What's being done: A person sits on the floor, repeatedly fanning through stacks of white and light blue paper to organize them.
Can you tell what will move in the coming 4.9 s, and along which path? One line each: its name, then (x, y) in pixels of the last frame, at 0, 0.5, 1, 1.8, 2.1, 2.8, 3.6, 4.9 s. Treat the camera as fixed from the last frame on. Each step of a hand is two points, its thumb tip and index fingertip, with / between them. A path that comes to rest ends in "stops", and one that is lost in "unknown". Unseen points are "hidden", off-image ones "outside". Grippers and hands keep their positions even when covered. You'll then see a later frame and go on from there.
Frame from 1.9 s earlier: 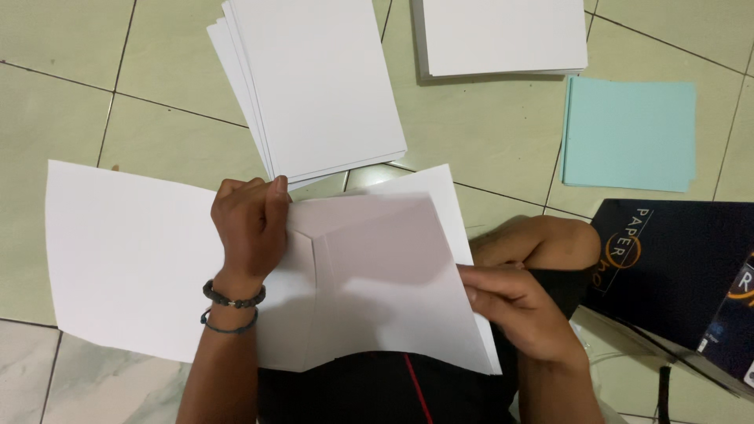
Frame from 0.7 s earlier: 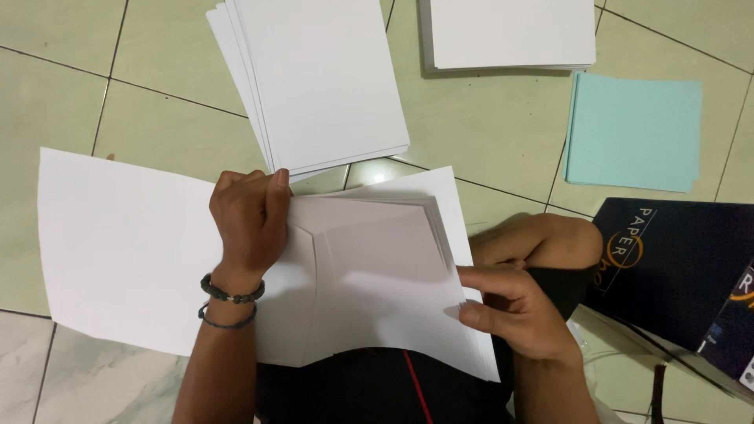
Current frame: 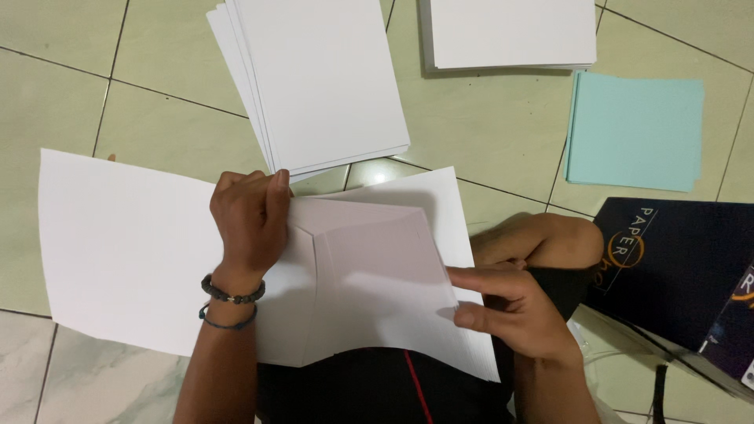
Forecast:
right hand: (457, 323)/(447, 281) (460, 319)/(443, 272) (455, 305)/(458, 235) (447, 297)/(453, 233) (449, 325)/(440, 269) (450, 289)/(434, 258) (446, 309)/(436, 255) (439, 289)/(440, 223)

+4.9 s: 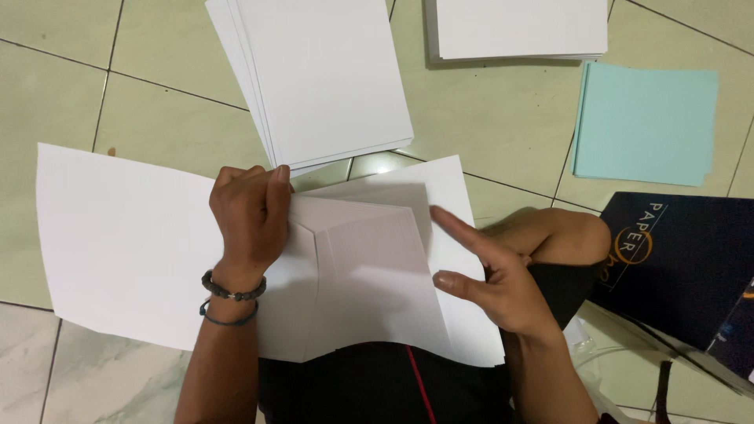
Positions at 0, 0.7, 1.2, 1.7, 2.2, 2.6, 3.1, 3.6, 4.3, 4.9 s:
fanned stack of white paper: (253, 260) (254, 260) (254, 262) (252, 261) (252, 261) (253, 260) (251, 260) (249, 260) (237, 265) (241, 288)
thin bundle of white sheets: (430, 253) (431, 253) (434, 252) (430, 254) (428, 248) (428, 249) (424, 249) (415, 202) (354, 211) (392, 198)
left hand: (277, 176)/(284, 219) (276, 176)/(285, 219) (278, 177)/(283, 221) (278, 176)/(285, 220) (278, 175)/(286, 218) (278, 176)/(286, 220) (277, 175)/(286, 218) (297, 172)/(303, 204) (257, 182)/(280, 210) (216, 196)/(251, 216)
right hand: (441, 288)/(443, 220) (436, 300)/(442, 226) (447, 289)/(433, 256) (443, 302)/(436, 259) (434, 291)/(449, 210) (433, 296)/(422, 253) (440, 292)/(434, 251) (434, 250)/(452, 181) (391, 347)/(383, 306) (408, 276)/(396, 276)

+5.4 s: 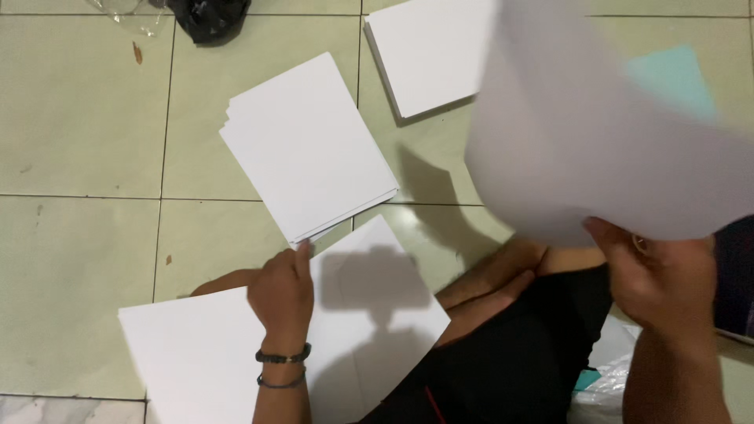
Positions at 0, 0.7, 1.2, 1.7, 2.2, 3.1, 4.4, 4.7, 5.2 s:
thin bundle of white sheets: (583, 141) (609, 155) (493, 167) (493, 174) (485, 150) (439, 171) (344, 192) (382, 218) (425, 325)
light blue sheet: (666, 88) (666, 88) (666, 88) (666, 88) (666, 88) (636, 110) (654, 51) (576, 142) (476, 241)
left hand: (301, 251)/(299, 287) (441, 203)/(447, 182) (441, 183)/(422, 173) (433, 188)/(420, 177) (433, 185)/(423, 172) (391, 220)/(375, 191) (335, 269)/(323, 248) (330, 291)/(317, 288) (383, 277)/(374, 204)
right hand: (597, 226)/(605, 211) (578, 189)/(592, 171) (522, 189)/(539, 160) (524, 193)/(540, 168) (522, 186)/(528, 155) (568, 159)/(585, 158) (704, 59)/outside (533, 182)/(539, 171) (606, 284)/(581, 266)

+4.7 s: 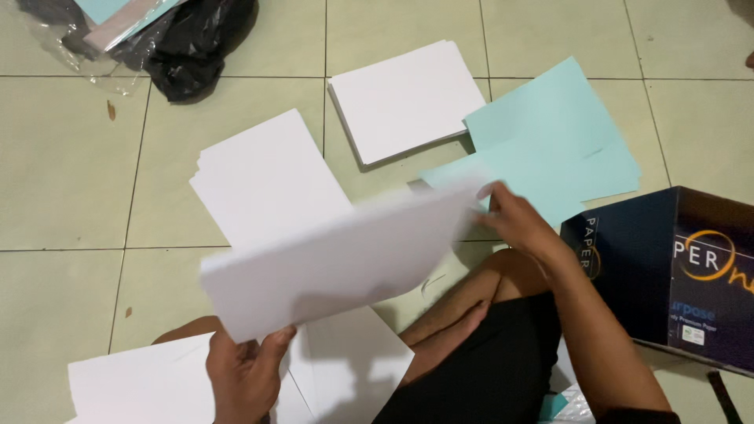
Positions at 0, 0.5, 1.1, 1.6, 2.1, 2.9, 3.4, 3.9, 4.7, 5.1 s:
fanned stack of white paper: (236, 383) (236, 383) (236, 383) (236, 383) (236, 383) (231, 409) (231, 387) (241, 384) (245, 357) (242, 357)
thin bundle of white sheets: (342, 259) (384, 359) (454, 197) (450, 213) (410, 189) (270, 191) (254, 192) stops
light blue sheet: (512, 183) (406, 289) (396, 158) (418, 203) hidden hidden hidden hidden hidden hidden
left hand: (291, 333)/(279, 332) (341, 315)/(330, 246) (374, 253)/(343, 225) (383, 248)/(379, 241) (344, 240)/(332, 229) (231, 394)/(181, 365) (284, 353)/(262, 334) (282, 293)/(275, 321) (214, 276)/(224, 287) (279, 292)/(231, 267)
right hand: (477, 219)/(482, 209) (526, 303)/(507, 289) (480, 222)/(499, 190) (463, 233)/(475, 209) (446, 240)/(451, 210) (328, 218)/(334, 205) (472, 375)/(483, 349) (386, 359)/(366, 330) (334, 336)/(327, 340) (335, 337)/(326, 343)

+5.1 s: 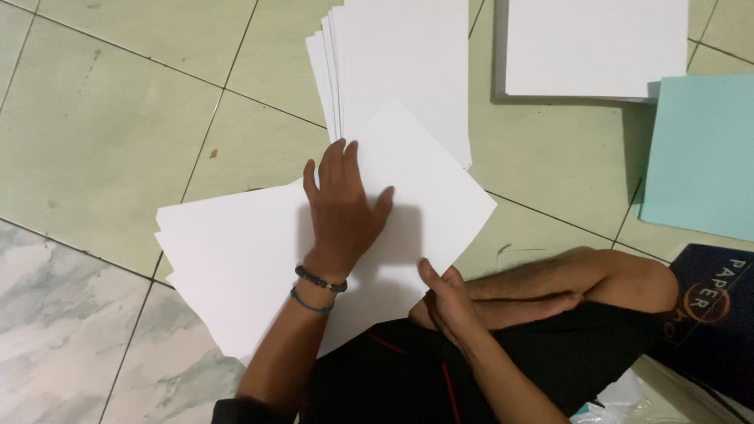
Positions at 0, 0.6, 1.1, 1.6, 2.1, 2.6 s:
fanned stack of white paper: (324, 241) (328, 248) (322, 246) (324, 256) (315, 261) (321, 256)
left hand: (389, 197)/(356, 151) (413, 311)/(407, 232) (391, 328)/(406, 296) (324, 154)/(322, 197) (314, 160)/(316, 203) (298, 156)/(306, 203)
right hand: (423, 263)/(408, 264) (425, 263)/(409, 260) (426, 268)/(410, 261) (425, 269)/(414, 269) (423, 261)/(428, 249) (401, 267)/(420, 254)

